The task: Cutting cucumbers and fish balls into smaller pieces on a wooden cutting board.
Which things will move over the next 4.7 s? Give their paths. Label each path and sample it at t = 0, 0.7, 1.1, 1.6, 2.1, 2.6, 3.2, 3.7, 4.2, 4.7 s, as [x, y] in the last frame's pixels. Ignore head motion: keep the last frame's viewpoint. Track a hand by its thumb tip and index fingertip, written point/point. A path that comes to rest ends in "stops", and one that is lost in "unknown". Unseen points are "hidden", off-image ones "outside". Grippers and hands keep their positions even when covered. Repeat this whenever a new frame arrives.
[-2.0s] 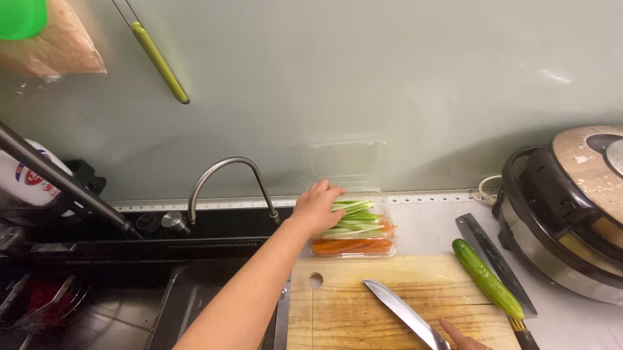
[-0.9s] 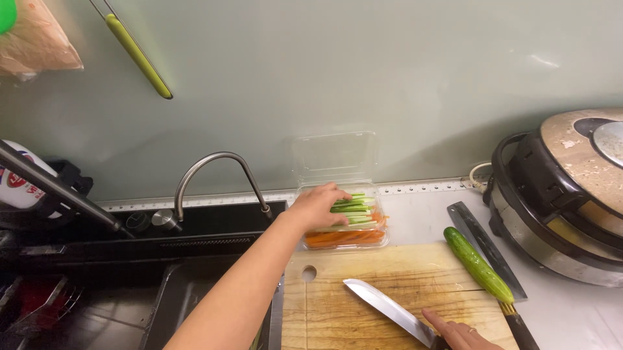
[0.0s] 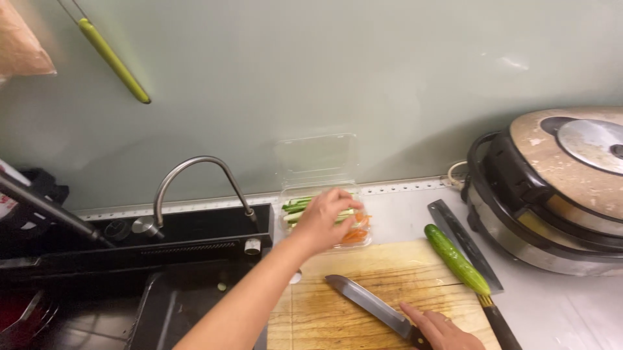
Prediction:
kitchen knife with pointed blade and dark handle: [387, 314] [408, 321] [430, 313] [453, 305] [414, 328] [405, 326] [428, 344] [409, 342] [391, 329] [459, 311]
whole green cucumber: [456, 260] [456, 260] [451, 256] [377, 284] [352, 306] [355, 309] [358, 310] [356, 311] [354, 312] [337, 314]
left hand: [353, 219]/[359, 210] [383, 280]/[394, 272] [449, 269]/[475, 240] [400, 303]/[393, 273] [377, 320]/[366, 299] [379, 318]/[370, 295] [353, 321]/[350, 297] [363, 324]/[354, 299] [363, 321]/[355, 293] [392, 325]/[402, 296]
right hand: [418, 343]/[405, 299] [424, 346]/[409, 304] [420, 337]/[406, 310] [461, 345]/[458, 327] outside/[432, 340] [414, 349]/[417, 334] outside outside outside [454, 335]/[457, 318]

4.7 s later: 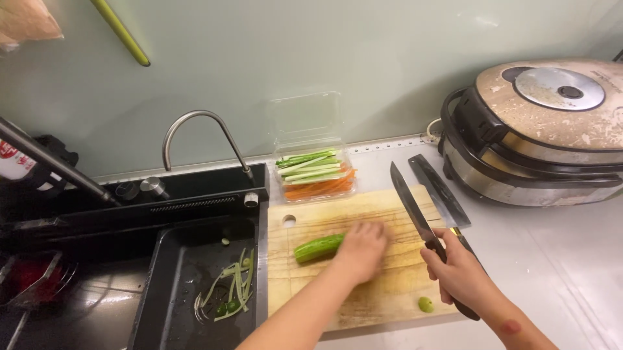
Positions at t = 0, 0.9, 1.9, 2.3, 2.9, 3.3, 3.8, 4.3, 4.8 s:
kitchen knife with pointed blade and dark handle: [420, 222] [417, 226] [409, 239] [390, 245] [388, 241] [380, 243] [373, 238] [366, 234] [388, 261]
whole green cucumber: [325, 247] [325, 247] [349, 250] [359, 249] [368, 243] stops
left hand: [374, 256]/[382, 232] [405, 291]/[417, 287] [356, 254]/[346, 243] [363, 256]/[351, 221] [378, 265]/[355, 221] [381, 268]/[351, 221] stops
right hand: [420, 249]/[424, 240] [415, 255]/[424, 238] [413, 268]/[418, 254] [398, 279]/[397, 240] [398, 276]/[395, 235] [397, 282]/[389, 242] [394, 274]/[381, 238] [382, 256]/[367, 225] [426, 292]/[391, 251]

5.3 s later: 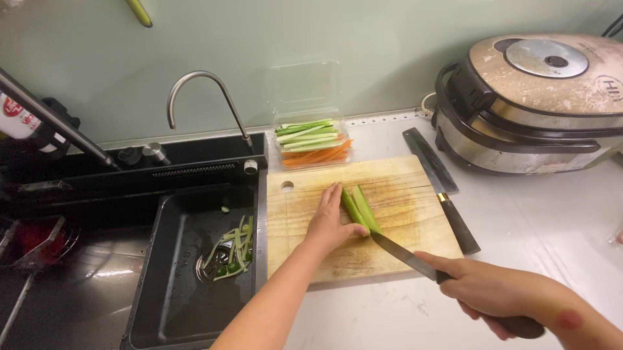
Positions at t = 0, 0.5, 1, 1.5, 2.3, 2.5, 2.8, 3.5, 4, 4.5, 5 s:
kitchen knife with pointed blade and dark handle: [414, 262] [373, 218] [354, 211] [350, 208] [407, 266] [416, 239] [388, 211] [384, 214] [406, 233] [459, 258] [376, 209]
cucumber quarter spear: hidden hidden hidden hidden [338, 205] [331, 191] [331, 191] [331, 191] [331, 191] [340, 206] [323, 208]
cucumber quarter spear: hidden hidden hidden hidden hidden hidden hidden hidden [367, 211] [357, 200] [357, 200]
left hand: [367, 235]/[336, 185] [357, 246]/[331, 196] [357, 246]/[331, 197] [359, 246]/[333, 198] [355, 238]/[335, 195] [367, 243]/[341, 193] [388, 250]/[354, 202] [385, 244]/[358, 204] [383, 242]/[356, 203] [355, 212]/[329, 190] [338, 206]/[335, 185]
right hand: [456, 288]/[420, 251] [389, 242]/[379, 210] [373, 237]/[362, 207] [367, 235]/[358, 206] [446, 291]/[414, 256] [443, 264]/[419, 228] [402, 233]/[393, 202] [409, 236]/[385, 204] [444, 256]/[410, 221] [511, 287]/[473, 256] [400, 246]/[389, 213]

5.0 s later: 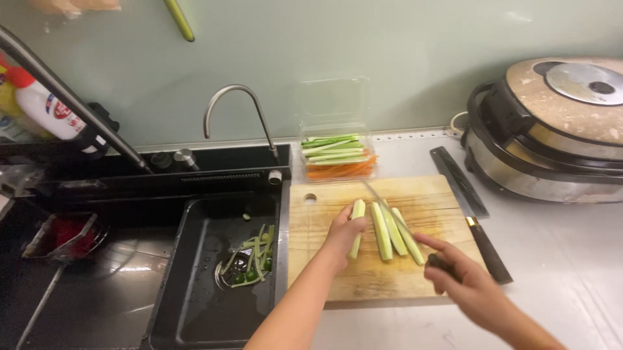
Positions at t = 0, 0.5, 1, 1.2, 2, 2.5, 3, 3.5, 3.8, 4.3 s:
kitchen knife with pointed blade and dark handle: [406, 230] [334, 270] [330, 265] [329, 245] [347, 223] [346, 232] [349, 217] [355, 204] [374, 214] [382, 216]
cucumber quarter spear: [356, 227] [312, 219] [310, 207] [309, 204] [330, 222] [332, 220] [337, 224] [345, 214] [329, 230] [329, 230]
left hand: [364, 223]/[361, 201] [329, 203]/[341, 221] [331, 204]/[341, 222] [332, 204]/[343, 222] [350, 216]/[376, 207] [344, 217]/[360, 203] [355, 229]/[367, 210] [360, 234]/[358, 223] [321, 217]/[325, 213] [317, 217]/[314, 204]
right hand: [430, 272]/[419, 236] [351, 296]/[346, 254] [347, 288]/[347, 246] [351, 278]/[348, 240] [368, 248]/[363, 214] [368, 253]/[365, 219] [371, 240]/[367, 210] [377, 231]/[368, 209] [374, 243]/[396, 207] [374, 244]/[396, 215]

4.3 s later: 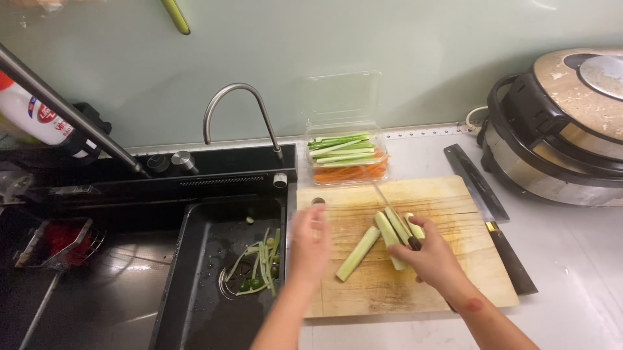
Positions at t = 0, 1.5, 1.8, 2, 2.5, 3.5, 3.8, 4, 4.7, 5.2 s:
kitchen knife with pointed blade and dark handle: [398, 220] [359, 244] [364, 232] [365, 226] [371, 218] [397, 226] [393, 222] [401, 213] [361, 276] [358, 278]
cucumber quarter spear: [390, 240] [373, 236] [383, 244] [390, 251] [395, 261] [389, 242] stops
cucumber quarter spear: [400, 228] [400, 228] hidden hidden hidden [402, 217] [395, 213] [404, 225] [355, 235] [357, 237]
left hand: [329, 223]/[325, 209] [360, 213]/[369, 193] [367, 213]/[378, 196] [368, 216]/[382, 199] [395, 244]/[394, 209] [275, 232]/[249, 214] [369, 238]/[368, 230] [387, 245]/[382, 238] [347, 209]/[356, 193] [351, 207]/[359, 197]
right hand: [390, 250]/[413, 218] [384, 274]/[377, 229] [390, 261]/[383, 219] [393, 257]/[385, 215] [398, 244]/[386, 208] [409, 249]/[418, 226] [405, 240]/[416, 227] [406, 239]/[418, 235] [387, 297]/[372, 256] [384, 299]/[366, 251]

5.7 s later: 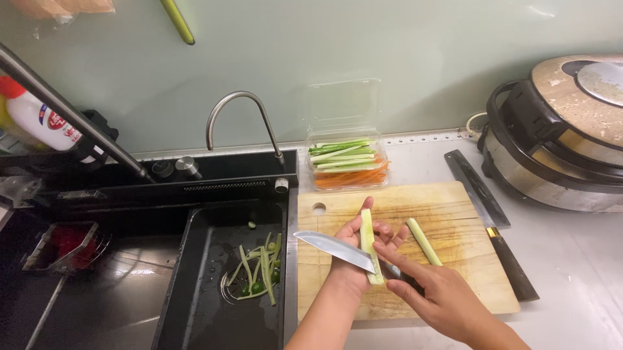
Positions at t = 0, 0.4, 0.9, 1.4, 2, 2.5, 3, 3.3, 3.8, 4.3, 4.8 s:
kitchen knife with pointed blade and dark handle: [361, 260] [365, 240] [372, 222] [387, 203] [413, 227] [396, 207] [370, 274] [369, 277] [368, 277] [370, 260] [376, 243]
cucumber quarter spear: [370, 246] [381, 257] [391, 268] [383, 228] [361, 250] hidden hidden hidden hidden hidden hidden
cucumber quarter spear: [425, 244] [425, 244] [425, 244] [427, 254] [428, 260] [387, 240] [367, 236] [369, 237] [371, 238] [382, 248] [392, 260]
left hand: [361, 216]/[372, 201] [367, 223]/[381, 208] [382, 241]/[401, 213] [389, 237]/[382, 216] [280, 226]/[266, 217] [378, 210]/[384, 191] [359, 210]/[367, 196] [360, 213]/[367, 196] [363, 214]/[369, 197] [370, 219]/[379, 201] [367, 225]/[387, 213]
right hand: [388, 285]/[373, 239] [391, 269]/[382, 226] [398, 249]/[389, 211] [408, 236]/[401, 210] [417, 257]/[427, 249] [389, 247]/[393, 220] [391, 298]/[378, 255] [392, 301]/[376, 253] [393, 301]/[376, 255] [397, 287]/[383, 240] [402, 272]/[391, 225]

